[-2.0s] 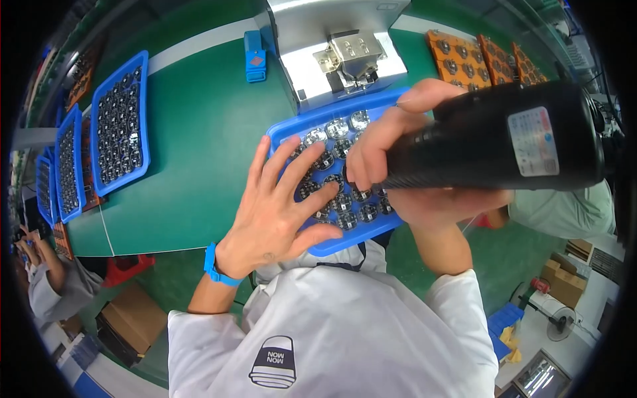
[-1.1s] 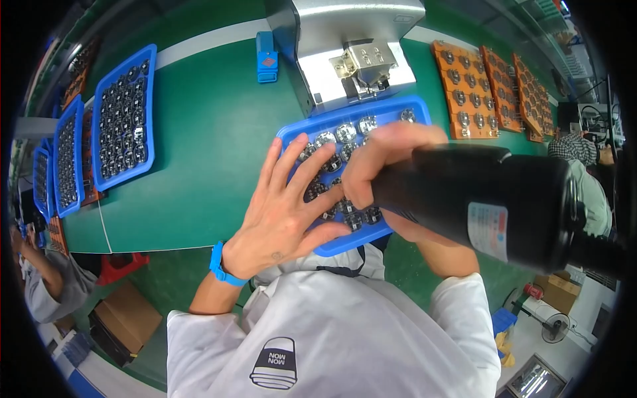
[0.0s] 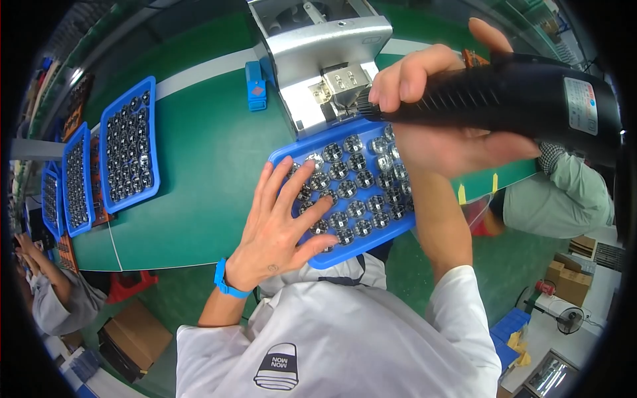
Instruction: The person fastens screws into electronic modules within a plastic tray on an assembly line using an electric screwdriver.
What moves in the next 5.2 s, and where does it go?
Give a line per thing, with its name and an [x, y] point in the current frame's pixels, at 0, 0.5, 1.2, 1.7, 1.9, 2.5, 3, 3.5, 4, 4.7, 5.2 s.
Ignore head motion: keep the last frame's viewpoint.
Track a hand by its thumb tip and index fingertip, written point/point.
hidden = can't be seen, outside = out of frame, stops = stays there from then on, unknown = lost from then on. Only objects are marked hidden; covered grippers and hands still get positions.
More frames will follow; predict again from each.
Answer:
black electric screwdriver: [490, 99] [471, 60] [434, 182] [433, 186] [434, 188] [422, 225] [476, 136] [478, 78] [482, 70] [487, 63] [476, 54]
right hand: [535, 184]/[471, 14] [537, 186]/outside [470, 232]/[356, 130] [470, 252]/[364, 144] [417, 252]/[356, 166] [373, 223]/[331, 169] [579, 231]/outside [580, 184]/[502, 4] [551, 132]/outside [532, 130]/[373, 41] [547, 111]/[392, 2]

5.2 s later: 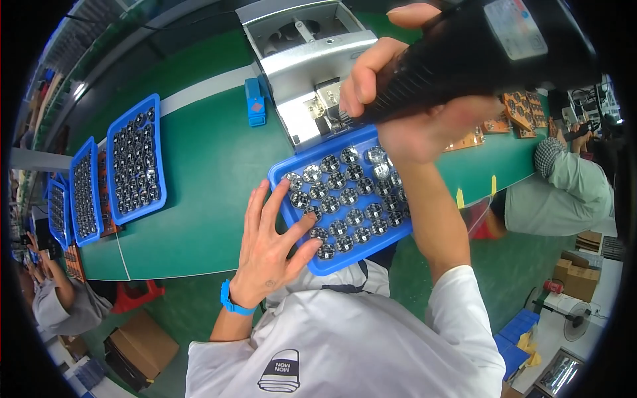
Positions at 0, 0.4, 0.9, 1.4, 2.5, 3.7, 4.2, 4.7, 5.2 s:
black electric screwdriver: [450, 60] [435, 127] [382, 156] [383, 143] [435, 141] [376, 214] [460, 83] [450, 67] [468, 80]
right hand: [520, 105]/[373, 16] [509, 152]/[351, 79] [419, 177]/[307, 142] [440, 164]/[320, 95] [498, 195]/[371, 67] [359, 249]/[293, 164] [549, 162]/[447, 26] [524, 126]/[407, 18] [511, 144]/[379, 83]

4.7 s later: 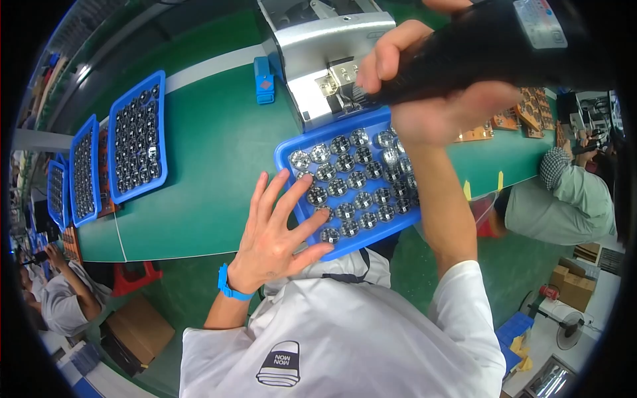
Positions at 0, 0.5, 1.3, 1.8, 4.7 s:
black electric screwdriver: [473, 52] [489, 68] [508, 70] [489, 68] [502, 72]
right hand: [544, 116]/[430, 2] [527, 136]/[399, 62] [515, 126]/[429, 4] [525, 122]/[417, 2] [550, 147]/[484, 8]

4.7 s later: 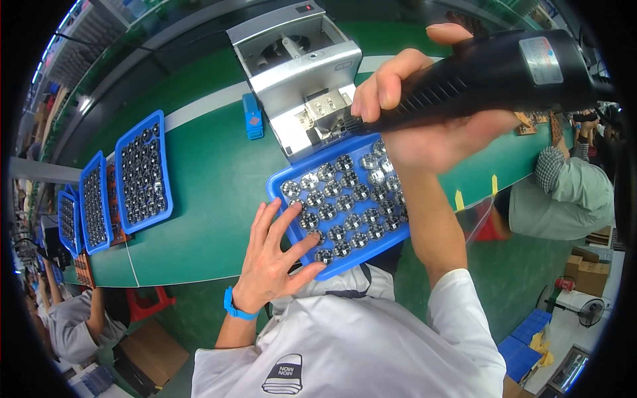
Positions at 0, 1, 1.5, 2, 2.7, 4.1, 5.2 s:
black electric screwdriver: [463, 85] [399, 214] [391, 209] [386, 212] [373, 217] [440, 87] [432, 82]
right hand: [524, 150]/[437, 21] [475, 238]/[356, 140] [447, 243]/[341, 150] [453, 252]/[336, 171] [393, 257]/[318, 143] [526, 146]/[430, 11] [496, 125]/[354, 34]

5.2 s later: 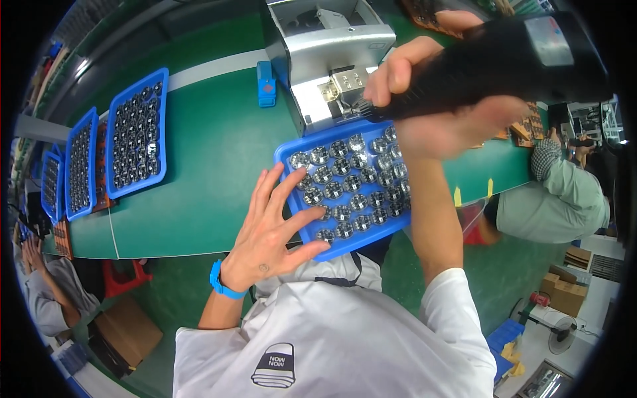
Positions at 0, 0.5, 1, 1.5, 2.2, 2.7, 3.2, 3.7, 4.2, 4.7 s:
black electric screwdriver: [473, 72] [450, 47] [434, 192] [420, 200] [402, 220] [484, 88] [464, 90] [424, 83] [419, 98] [419, 97]
right hand: [527, 117]/[400, 16] [530, 156]/[425, 10] [489, 229]/[418, 130] [470, 248]/[391, 149] [379, 232]/[325, 172] [527, 89]/[477, 30] [494, 91]/[441, 51] [445, 59]/[409, 48] [429, 68]/[400, 66] [431, 70]/[401, 66]

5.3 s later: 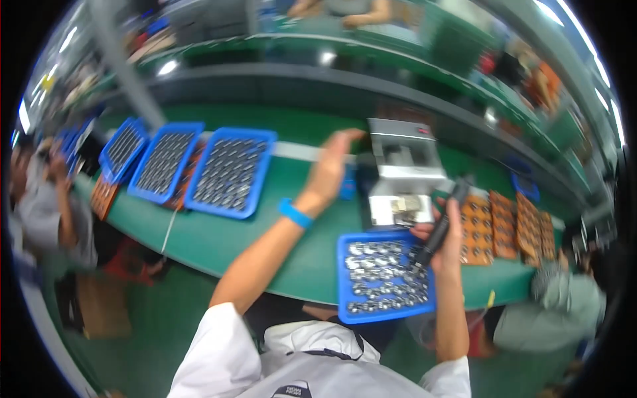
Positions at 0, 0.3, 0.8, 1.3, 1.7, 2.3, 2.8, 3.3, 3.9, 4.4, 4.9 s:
black electric screwdriver: [441, 227] [437, 230] [432, 225] [431, 223] [439, 222] [474, 258] [473, 247] [475, 244] [480, 249] [502, 242] [517, 185]
left hand: [349, 137]/[359, 130] [375, 128]/[378, 138] [373, 124]/[374, 134] [377, 122]/[379, 131] [370, 125]/[373, 133] [300, 230]/[297, 236] [325, 289]/[318, 284] [335, 299]/[325, 296] [332, 276]/[333, 273] [337, 316]/[337, 311] [380, 299]/[388, 287]
right hand: [455, 202]/[438, 201] [441, 213]/[433, 213] [422, 216]/[425, 210] [423, 216]/[425, 209] [433, 213]/[433, 209] [490, 252]/[469, 238] [491, 241]/[471, 232] [491, 236]/[472, 230] [497, 247]/[480, 233] [523, 234]/[507, 210] [547, 185]/[520, 137]

